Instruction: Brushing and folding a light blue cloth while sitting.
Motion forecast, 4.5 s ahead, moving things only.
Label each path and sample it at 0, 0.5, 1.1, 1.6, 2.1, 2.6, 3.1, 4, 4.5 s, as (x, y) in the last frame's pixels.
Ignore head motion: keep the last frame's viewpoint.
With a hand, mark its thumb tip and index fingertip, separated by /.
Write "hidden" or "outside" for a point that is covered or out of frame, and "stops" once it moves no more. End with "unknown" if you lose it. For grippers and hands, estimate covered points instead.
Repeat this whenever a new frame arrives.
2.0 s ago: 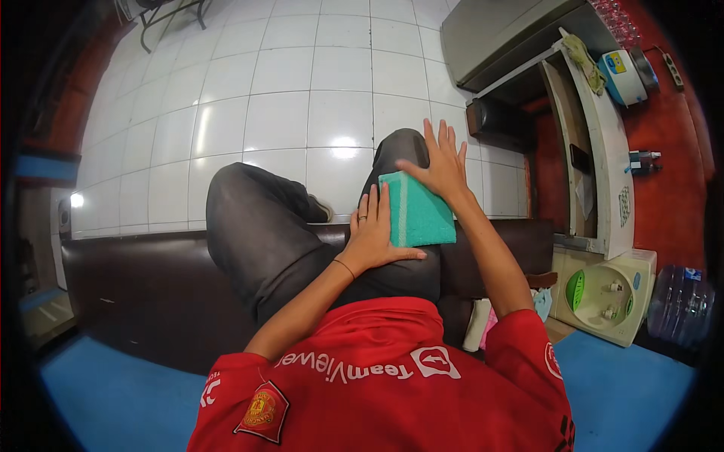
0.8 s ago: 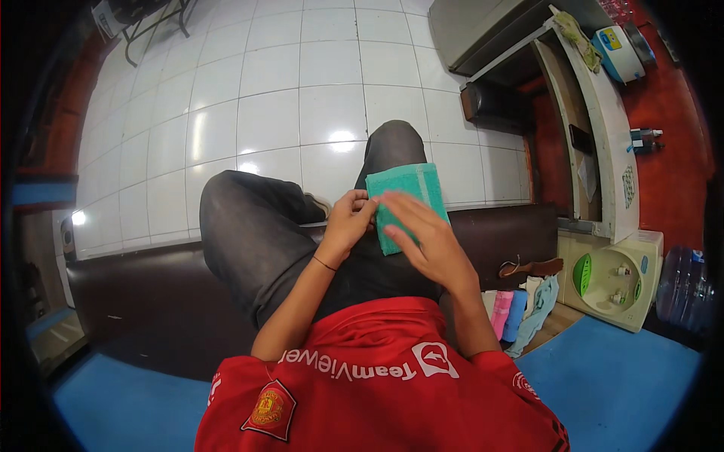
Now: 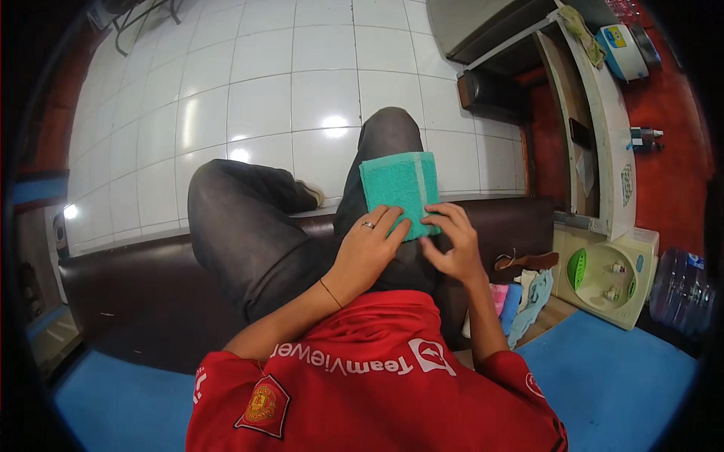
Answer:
green striped towel: (400, 192) (398, 201) (397, 202) (397, 199) (398, 195) (398, 188) (399, 188) (404, 179) (413, 180)
left hand: (392, 247)/(410, 222) (371, 238)/(393, 223) (366, 227)/(369, 217) (371, 233)/(383, 214) (394, 237)/(399, 221) (390, 212)/(394, 202) (396, 223)/(403, 210) (403, 195)/(407, 181) (399, 189)/(408, 175)
right hand: (425, 239)/(429, 218) (424, 246)/(418, 234) (430, 234)/(435, 227) (424, 220)/(435, 217) (421, 240)/(417, 229) (424, 220)/(430, 206) (427, 210)/(430, 203) (421, 189)/(427, 179) (419, 191)/(426, 175)

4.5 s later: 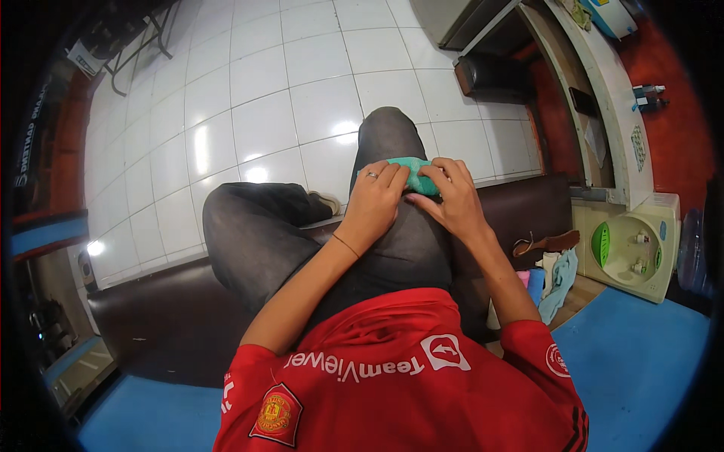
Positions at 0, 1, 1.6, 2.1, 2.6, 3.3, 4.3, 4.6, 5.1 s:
green striped towel: (412, 176) (409, 233) (476, 307) (477, 305) (476, 301) (487, 307) (412, 197) (415, 192) (421, 197)
left hand: (400, 187)/(406, 172) (381, 220)/(410, 204) (472, 290)/(487, 295) (471, 295)/(486, 298) (472, 286)/(485, 287) (482, 291)/(492, 289) (389, 214)/(394, 195) (397, 193)/(408, 183) (407, 197)/(413, 180)
right hand: (420, 187)/(424, 170) (400, 246)/(410, 229) (465, 312)/(478, 312) (465, 313)/(477, 310) (461, 310)/(480, 306) (475, 318)/(493, 312) (430, 210)/(437, 199) (423, 202)/(427, 194) (420, 196)/(423, 204)

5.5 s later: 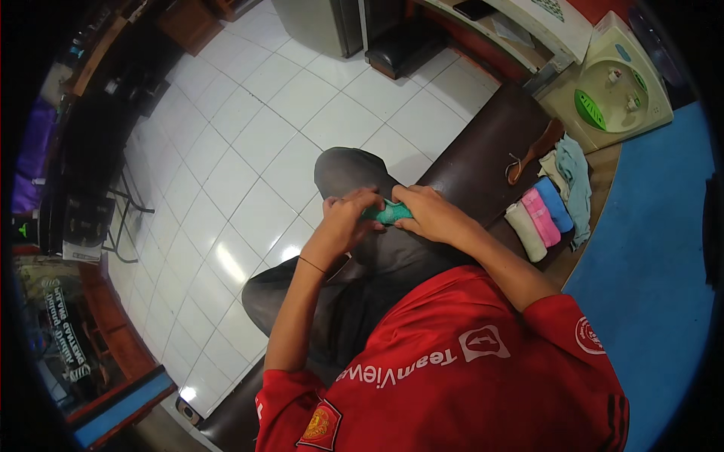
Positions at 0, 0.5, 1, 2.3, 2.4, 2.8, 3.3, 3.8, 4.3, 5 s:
green striped towel: (388, 212) (498, 229) (510, 255) (515, 253) (516, 254) (504, 250) stops
light blue cloth: (574, 175) (574, 175) (574, 175) (588, 183) (601, 177) (550, 118) (307, 273) (304, 280) (282, 252) (321, 169)
left hand: (380, 225)/(377, 206) (481, 223)/(497, 209) (501, 244)/(508, 241) (503, 248)/(515, 237) (506, 250)/(512, 240) (497, 234)/(491, 196) (283, 281)/(284, 271) (255, 306)/(256, 285) (222, 310)/(216, 307) (292, 271)/(294, 254)
right hand: (398, 223)/(399, 202) (494, 243)/(505, 229) (508, 266)/(515, 258) (611, 183)/(611, 185) (635, 176)/(632, 177) (598, 109)/(584, 99) (336, 236)/(339, 238) (336, 234)/(328, 227) (330, 174)/(320, 166) (447, 129)/(432, 126)

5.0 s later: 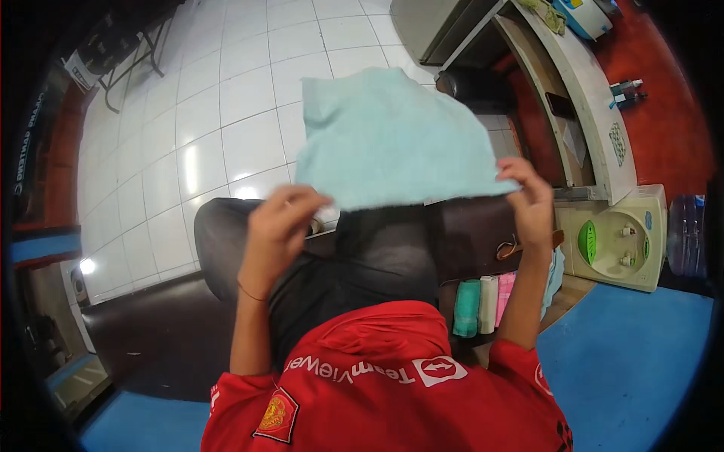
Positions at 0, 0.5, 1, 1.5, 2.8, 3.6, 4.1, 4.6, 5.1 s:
light blue cloth: (394, 145) (383, 196) (381, 199) (386, 131) (384, 186) (368, 182) (361, 195) (362, 184) (364, 184)
wooden clothes brush: (553, 240) (545, 242) (503, 209) (523, 130) (386, 100) (394, 220) (392, 187) (383, 145) (409, 133)
left hand: (302, 214)/(323, 199) (343, 249)/(336, 240) (345, 243)/(338, 238) (321, 106)/(328, 115) (381, 260)/(388, 234) (344, 256)/(345, 248) (337, 266)/(344, 247) (383, 202)/(339, 171) (374, 205)/(334, 174)
right hand: (506, 186)/(498, 177) (509, 239)/(525, 237) (480, 230)/(474, 215) (489, 155)/(485, 147) (424, 108)/(405, 92) (439, 208)/(411, 195) (433, 198)/(415, 175) (411, 168)/(403, 145) (421, 159)/(419, 151)

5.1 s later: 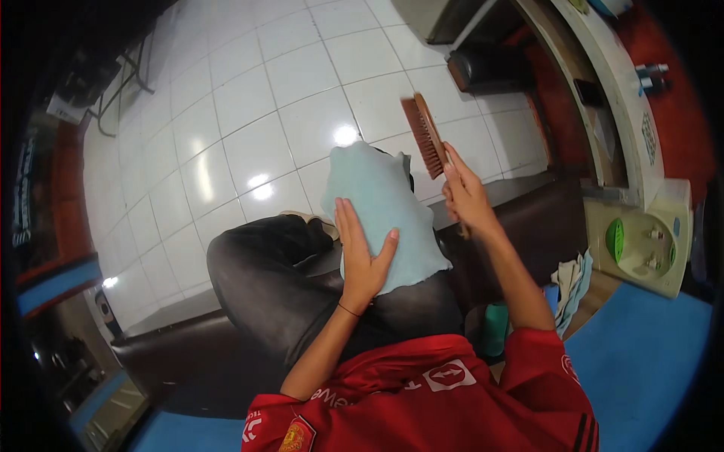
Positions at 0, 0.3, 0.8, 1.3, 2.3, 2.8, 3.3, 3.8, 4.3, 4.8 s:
light blue cloth: (382, 215) (399, 212) hidden hidden (412, 211) (410, 210) (405, 191) (405, 191) (399, 226) (398, 187)
wooden clothes brush: (429, 142) (429, 184) (478, 172) (448, 202) (363, 274) (373, 244) (401, 175) (406, 169) (362, 193) (338, 217)
right hand: (445, 170)/(441, 158) (435, 187)/(438, 173) (476, 189)/(483, 178) (452, 212)/(455, 192) (376, 300)/(369, 264) (388, 269)/(383, 232) (401, 202)/(406, 176) (414, 196)/(419, 157) (394, 234)/(390, 197) (346, 228)/(350, 217)

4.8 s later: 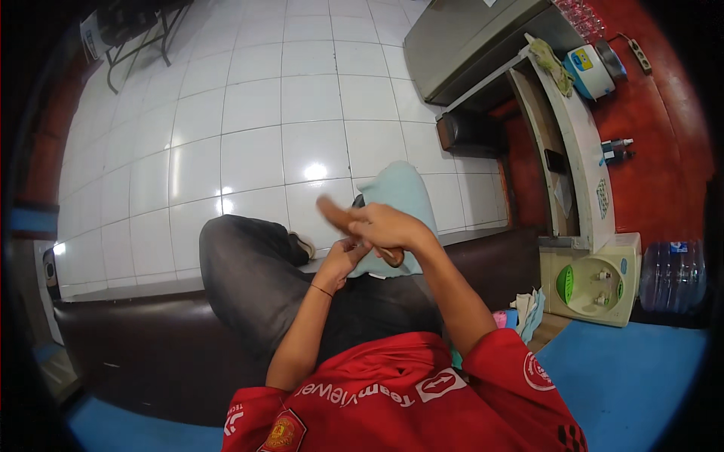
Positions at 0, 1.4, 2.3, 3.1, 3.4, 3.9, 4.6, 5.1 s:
light blue cloth: (398, 206) (452, 149) (398, 219) (396, 217) (399, 215) (398, 211) (402, 219) (411, 216)
wooden clothes brush: (345, 220) (550, 94) (480, 221) (409, 188) (428, 164) (405, 149) (413, 168) (420, 169)
left hand: (370, 239)/(371, 243) (369, 159)/(382, 141) (342, 282)/(350, 260) (402, 293)/(407, 257) (397, 297)/(402, 262) (392, 303)/(395, 267) (392, 301)/(395, 266) (396, 297)/(399, 263)
right hand: (353, 229)/(352, 224) (538, 106)/(535, 101) (475, 249)/(481, 233) (436, 216)/(432, 194) (423, 183)/(427, 198) (403, 181)/(416, 179) (438, 198)/(433, 173) (436, 198)/(428, 185)

